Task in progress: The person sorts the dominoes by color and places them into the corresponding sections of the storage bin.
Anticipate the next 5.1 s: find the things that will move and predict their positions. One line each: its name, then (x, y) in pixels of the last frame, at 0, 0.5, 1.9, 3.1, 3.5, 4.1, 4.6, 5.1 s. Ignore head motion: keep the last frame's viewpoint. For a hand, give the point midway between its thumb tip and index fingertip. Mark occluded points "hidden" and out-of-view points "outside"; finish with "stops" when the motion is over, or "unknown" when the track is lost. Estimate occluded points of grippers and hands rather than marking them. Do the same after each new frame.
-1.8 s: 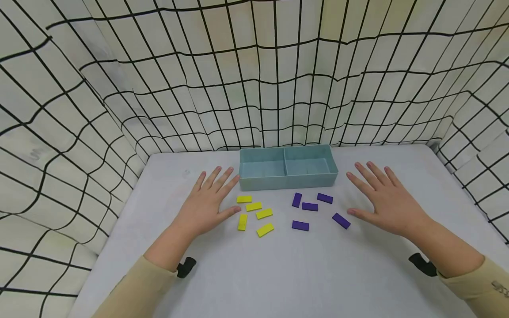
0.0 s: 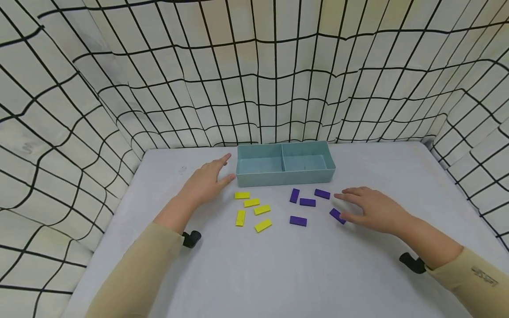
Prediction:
purple domino: (337, 216) (337, 216) (340, 215) (337, 202) (329, 190) (310, 177) (288, 169) (269, 164)
right hand: (327, 207) (325, 214) (326, 217) (325, 203) (318, 193) (300, 179) (277, 169) (258, 165)

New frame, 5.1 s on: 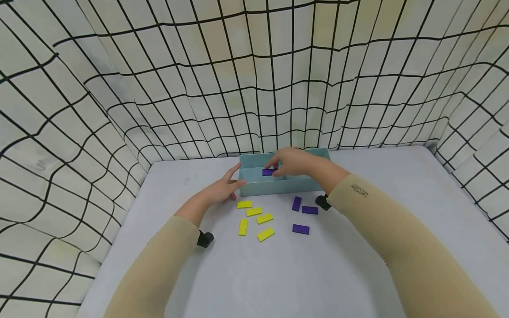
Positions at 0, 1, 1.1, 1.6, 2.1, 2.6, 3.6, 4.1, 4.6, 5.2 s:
purple domino: (269, 172) (260, 178) stops
right hand: (259, 173) (250, 178) (251, 177) (251, 175) (248, 174) (251, 171) (287, 188) (315, 200) (315, 202) (312, 205)

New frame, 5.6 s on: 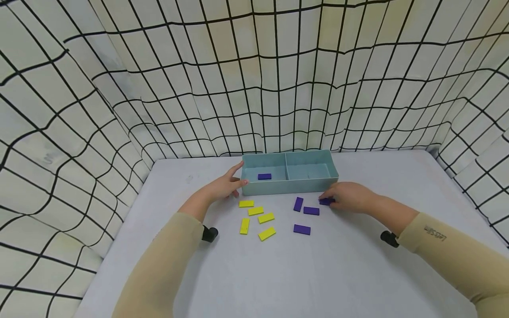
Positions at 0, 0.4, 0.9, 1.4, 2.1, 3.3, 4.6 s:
purple domino: (326, 201) (327, 195) (316, 184) (297, 175) (280, 172) (274, 176) (275, 176)
right hand: (315, 204) (315, 197) (305, 186) (286, 176) (269, 173) (266, 172) (262, 174)

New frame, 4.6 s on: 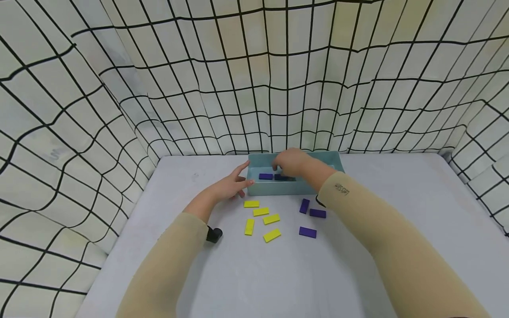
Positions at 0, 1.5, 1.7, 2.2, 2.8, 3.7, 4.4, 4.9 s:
purple domino: (317, 213) (317, 213) (317, 213) (317, 213) (317, 212) (319, 198) (302, 178) (288, 170)
right hand: (268, 174) (303, 195) (304, 201) (306, 213) (306, 214) (306, 200) (291, 181) (276, 174)

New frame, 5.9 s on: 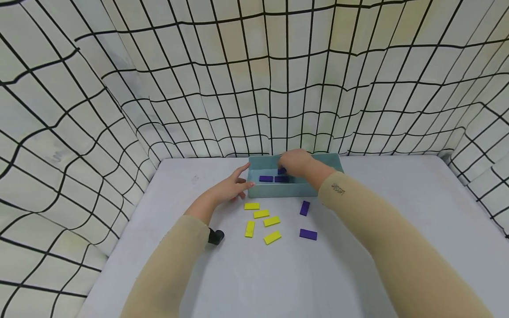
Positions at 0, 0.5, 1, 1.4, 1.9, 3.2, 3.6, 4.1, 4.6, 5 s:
right hand: (273, 171) (272, 171) (272, 170) (269, 170) (273, 169) (298, 206) (297, 209) (296, 210) (298, 214) (298, 208)

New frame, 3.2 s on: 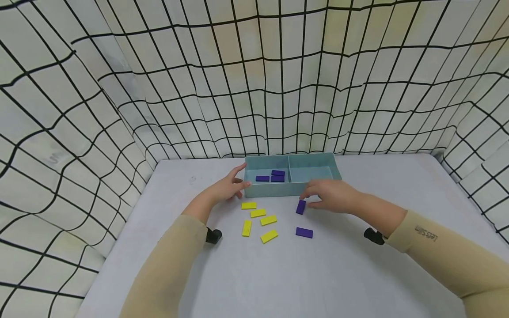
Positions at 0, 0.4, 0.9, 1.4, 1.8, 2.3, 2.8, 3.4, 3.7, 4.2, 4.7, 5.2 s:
purple domino: (301, 207) (301, 207) (302, 208) (304, 212) (304, 206) (303, 196) (295, 183) (278, 170) (270, 168) (266, 170) (264, 173) (263, 173)
right hand: (294, 205) (293, 208) (292, 209) (294, 213) (294, 207) (292, 198) (284, 184) (267, 172) (260, 170) (257, 170) (255, 172) (253, 173)

